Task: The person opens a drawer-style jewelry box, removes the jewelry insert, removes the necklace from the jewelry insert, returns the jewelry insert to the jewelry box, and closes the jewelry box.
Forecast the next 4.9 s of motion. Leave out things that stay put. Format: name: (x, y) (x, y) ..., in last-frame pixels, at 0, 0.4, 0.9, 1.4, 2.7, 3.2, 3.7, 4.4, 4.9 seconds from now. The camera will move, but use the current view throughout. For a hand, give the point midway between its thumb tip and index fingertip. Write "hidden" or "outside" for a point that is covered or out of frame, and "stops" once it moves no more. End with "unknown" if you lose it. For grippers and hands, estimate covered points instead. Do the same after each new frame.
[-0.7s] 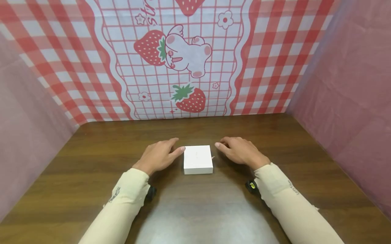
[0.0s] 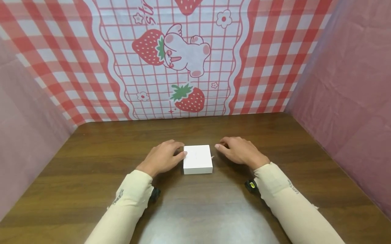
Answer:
left hand: (189, 149) (192, 150) (197, 154) (200, 159) stops
right hand: (221, 144) (221, 145) (222, 146) (222, 145) (215, 152) (214, 153) (215, 155) stops

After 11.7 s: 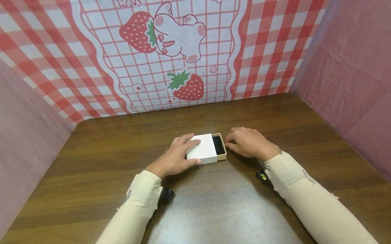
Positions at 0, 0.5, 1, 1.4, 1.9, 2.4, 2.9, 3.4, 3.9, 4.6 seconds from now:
right hand: (228, 145) (229, 145) (229, 145) (228, 145) (229, 145) (231, 145) (231, 144) (232, 144) (233, 144) (236, 144)

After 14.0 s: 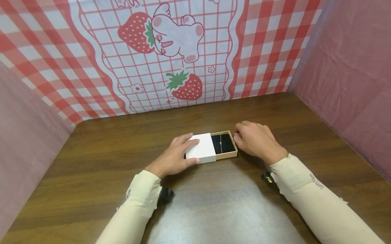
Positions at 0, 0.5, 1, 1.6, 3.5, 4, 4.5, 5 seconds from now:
right hand: (240, 136) (236, 136) (236, 139) (234, 140) (230, 143) stops

